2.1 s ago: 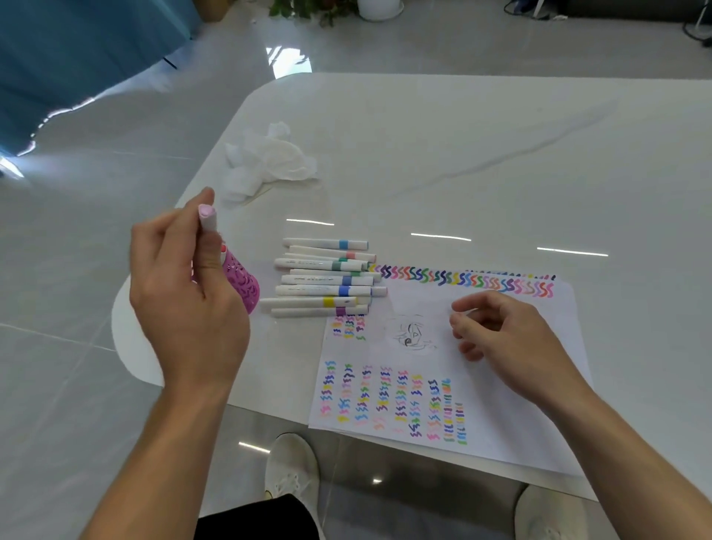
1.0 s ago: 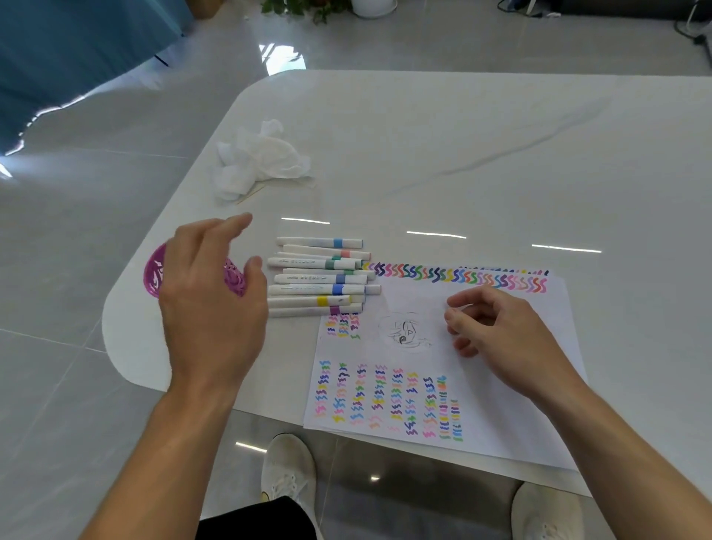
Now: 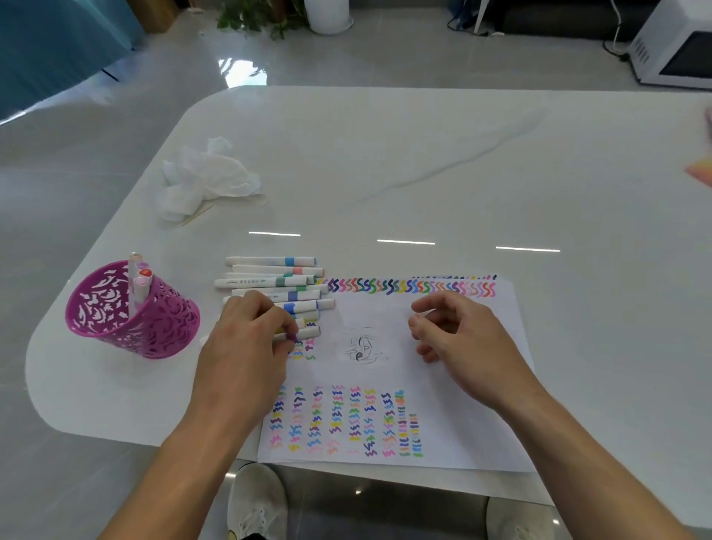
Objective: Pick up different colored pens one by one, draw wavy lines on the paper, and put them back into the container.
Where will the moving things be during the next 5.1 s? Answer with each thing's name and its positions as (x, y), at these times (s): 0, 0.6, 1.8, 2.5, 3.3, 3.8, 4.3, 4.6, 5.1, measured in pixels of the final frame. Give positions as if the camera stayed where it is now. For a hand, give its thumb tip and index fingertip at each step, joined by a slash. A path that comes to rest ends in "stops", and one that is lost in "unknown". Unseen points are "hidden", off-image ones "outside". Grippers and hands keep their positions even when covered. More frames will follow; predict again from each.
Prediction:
white marker with purple band: (284, 336) (321, 340) (474, 336) (481, 323) (544, 295) (556, 305) (551, 307) (555, 309) (565, 309)
left hand: (290, 343)/(293, 335) (319, 344)/(331, 335) (432, 326)/(441, 330) (453, 324)/(458, 322) (436, 331)/(443, 319) (436, 329)/(441, 319) stops
right hand: (412, 317)/(412, 309) (415, 320)/(414, 317) (437, 329)/(457, 360) (461, 322)/(509, 361) (506, 295)/(519, 281) (519, 292)/(525, 297) (513, 297)/(521, 302) (514, 298)/(524, 307) (519, 298)/(529, 307)

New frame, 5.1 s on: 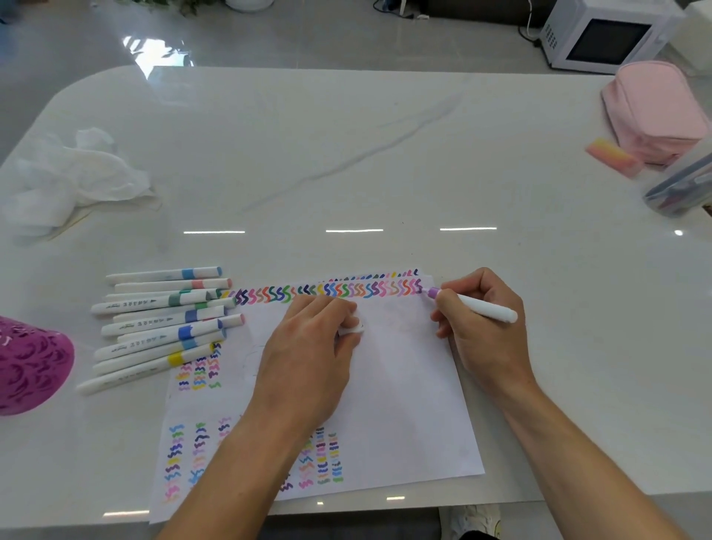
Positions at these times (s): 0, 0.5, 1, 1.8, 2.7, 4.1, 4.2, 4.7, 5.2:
white marker with purple band: (473, 305) (440, 289) (416, 298) (398, 295) (236, 283) outside outside outside outside
white marker with yellow band: (146, 367) (146, 367) (146, 367) (146, 367) (146, 367) (146, 367) (146, 367) (146, 367) (163, 365)
left hand: (355, 335)/(356, 326) (354, 311)/(358, 306) (325, 301)/(339, 289) (333, 311)/(350, 300) (244, 281)/(231, 268) outside outside outside (162, 369)/(172, 347)
right hand: (436, 292)/(446, 300) (408, 277)/(410, 272) (396, 286)/(380, 293) (382, 288)/(370, 297) (337, 304)/(336, 311) (306, 332)/(309, 313) (305, 332)/(309, 313) (306, 331)/(310, 312) (312, 324)/(311, 305)

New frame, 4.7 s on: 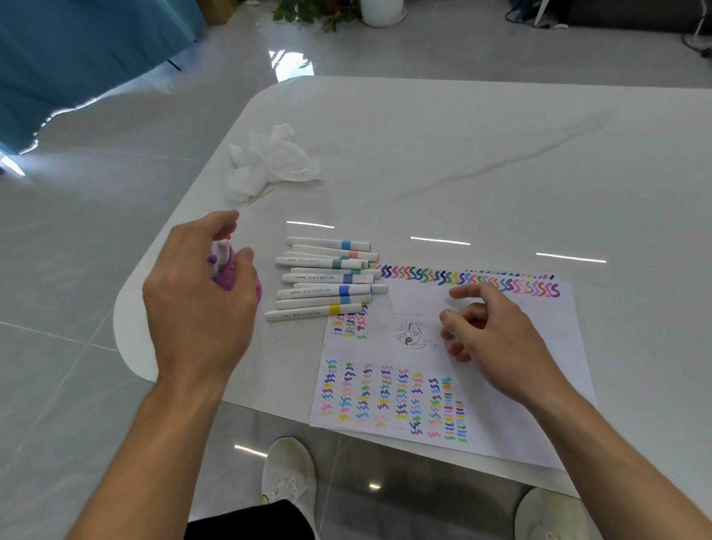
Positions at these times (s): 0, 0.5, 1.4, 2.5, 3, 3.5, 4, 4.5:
white marker with yellow band: (315, 312) (326, 311) (414, 311) (514, 353) (559, 356) (499, 331) (482, 339) (479, 342)
paper sheet with colorful wavy lines: (451, 363) (451, 363) (451, 363) (484, 364) (537, 372) (554, 367) stops
left hand: (242, 250)/(230, 216) (329, 313)/(336, 298) (416, 301)/(423, 249) (430, 329)/(423, 297) (439, 331)/(432, 298) (455, 320)/(464, 293) (450, 325)/(463, 322) (437, 323)/(450, 326)
right hand: (444, 308)/(448, 293) (452, 303)/(453, 286) (429, 304)/(421, 295) (499, 316)/(497, 328) (537, 312)/(550, 334) (473, 323)/(469, 320) (455, 325)/(449, 335) (443, 323)/(439, 337)

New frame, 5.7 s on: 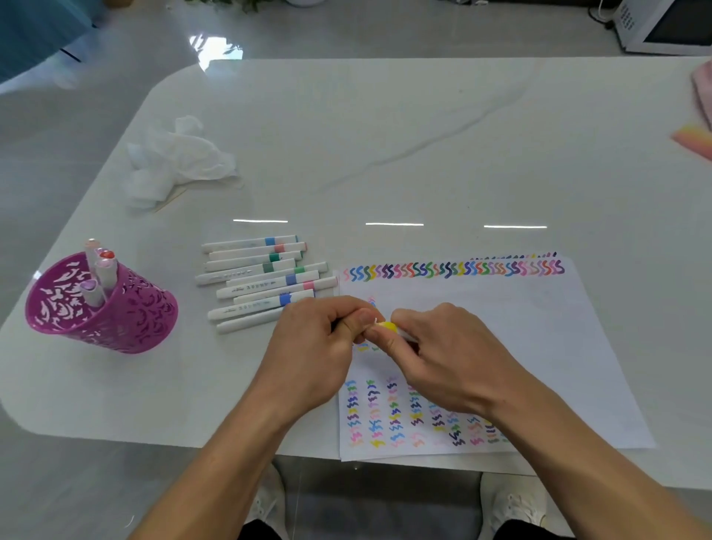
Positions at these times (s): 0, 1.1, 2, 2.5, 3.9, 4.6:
white marker with yellow band: (403, 332) (402, 281) (394, 303) (398, 306) (420, 274) (400, 275)
left hand: (363, 309)/(380, 322) (360, 334)/(364, 320) (361, 334)/(365, 316) (360, 333)/(363, 316) (330, 288)/(342, 278) (342, 289)/(354, 278)
right hand: (369, 328)/(415, 354) (371, 275)/(376, 286) (369, 293)/(383, 295) (367, 300)/(384, 301) (405, 270)/(388, 273) (385, 265)/(373, 277)

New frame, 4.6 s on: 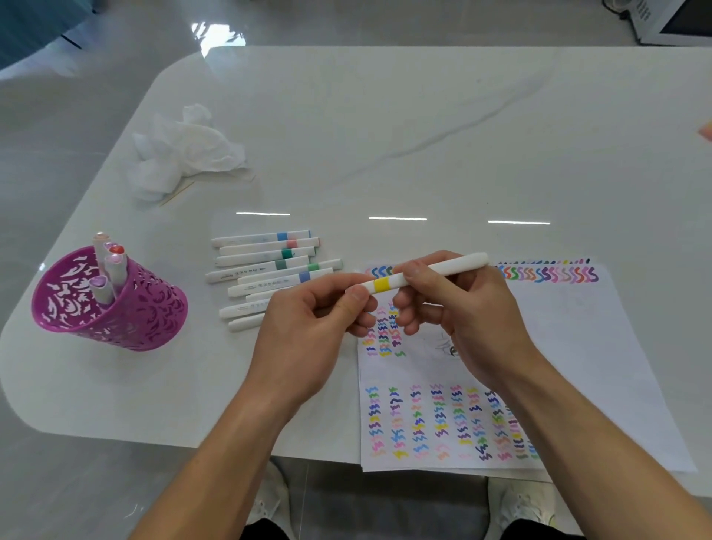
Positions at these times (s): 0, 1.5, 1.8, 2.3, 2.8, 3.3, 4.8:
white marker with yellow band: (423, 274) (52, 239) (62, 252) (107, 274) (109, 286) stops
white marker with light blue band: (248, 322) (248, 322) (248, 322) (248, 322) (248, 322) (296, 322) (424, 341)
left hand: (361, 287)/(374, 277) (55, 236)/(27, 192) (68, 252)/(35, 201) (101, 267)/(104, 239) (244, 293)/(247, 261) (301, 318)/(299, 301) (393, 323)/(400, 318)
right hand: (409, 264)/(395, 276) (414, 274)/(400, 268) (409, 272)/(399, 268) (410, 273)/(396, 270) (405, 276)/(397, 278) (402, 285)/(397, 289) (397, 336)/(402, 326)

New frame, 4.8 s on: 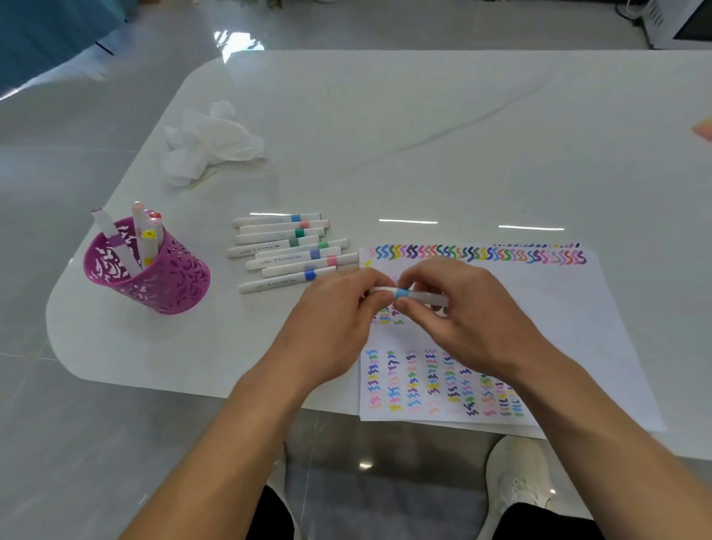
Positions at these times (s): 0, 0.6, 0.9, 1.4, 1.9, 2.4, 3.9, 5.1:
white marker with light blue band: (416, 296) (414, 298) (426, 292) (408, 271) (421, 277) (413, 280) (430, 243) (427, 251)
left hand: (391, 290)/(398, 287) (386, 286)/(396, 285) (380, 278)/(387, 277) (374, 310)/(375, 295) (377, 308)/(381, 294) (379, 308)/(384, 289) (367, 269)/(372, 259) (377, 269)/(395, 266)
right hand: (395, 302)/(400, 294) (393, 294)/(425, 310) (397, 280)/(426, 306) (421, 263)/(390, 249) (395, 261)/(392, 255) (387, 269)/(399, 273) (414, 247)/(400, 247) (408, 239)/(390, 260)

